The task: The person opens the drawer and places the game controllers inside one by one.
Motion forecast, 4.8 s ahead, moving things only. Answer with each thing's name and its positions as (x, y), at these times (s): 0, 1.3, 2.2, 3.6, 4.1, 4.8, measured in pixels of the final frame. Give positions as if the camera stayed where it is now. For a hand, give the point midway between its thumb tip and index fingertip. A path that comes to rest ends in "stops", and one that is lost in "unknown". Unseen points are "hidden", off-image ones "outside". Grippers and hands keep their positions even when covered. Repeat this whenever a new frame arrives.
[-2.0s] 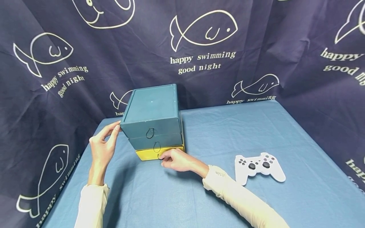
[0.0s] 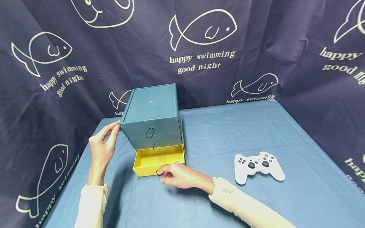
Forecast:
yellow plastic drawer: (160, 160) (159, 166) (159, 168) stops
right hand: (163, 180) (164, 193) (162, 201) (166, 203) (183, 189) (218, 169)

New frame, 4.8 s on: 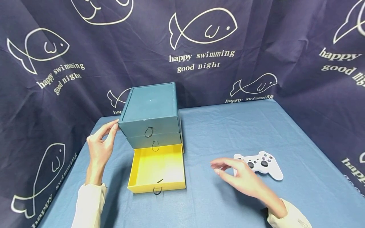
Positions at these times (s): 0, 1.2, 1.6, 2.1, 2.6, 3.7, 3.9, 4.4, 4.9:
white game controller: (257, 163) (257, 163) (257, 163) (256, 163) (256, 164) (246, 162) (243, 160) (234, 157) (223, 155)
right hand: (217, 169) (276, 160) (279, 160) (274, 164) (272, 165) (263, 164) (261, 162) (252, 158) (240, 156)

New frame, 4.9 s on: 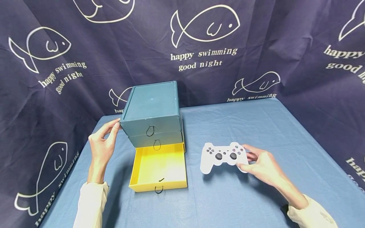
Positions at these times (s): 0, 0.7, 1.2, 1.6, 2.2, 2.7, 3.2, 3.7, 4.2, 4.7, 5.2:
white game controller: (225, 155) (211, 153) (201, 155) (193, 155) (184, 156) (179, 157) (172, 158) (167, 159) (165, 159) (162, 161) (163, 163)
right hand: (242, 155) (228, 154) (218, 155) (210, 156) (202, 156) (196, 158) (190, 159) (186, 160) (183, 160) (181, 162) (180, 164)

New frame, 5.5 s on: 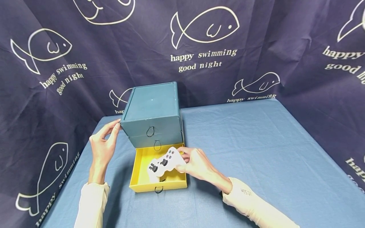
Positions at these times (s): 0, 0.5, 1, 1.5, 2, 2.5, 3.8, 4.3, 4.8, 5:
right hand: (179, 163) (179, 162) (176, 163) (176, 163) (177, 162) (175, 163) (163, 197) stops

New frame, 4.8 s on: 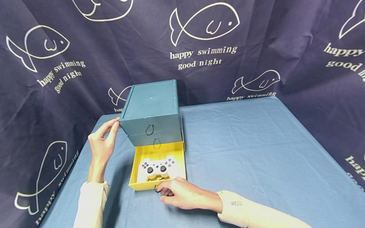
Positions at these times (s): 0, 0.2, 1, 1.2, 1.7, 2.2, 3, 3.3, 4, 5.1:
yellow plastic drawer: (159, 166) (159, 166) (159, 163) (159, 161) (159, 160) (159, 158) (160, 155) (160, 154) (160, 152) (160, 150)
right hand: (162, 197) (162, 196) (163, 188) (163, 185) (162, 183) (162, 177) (162, 169) (162, 168) (163, 161) (162, 157)

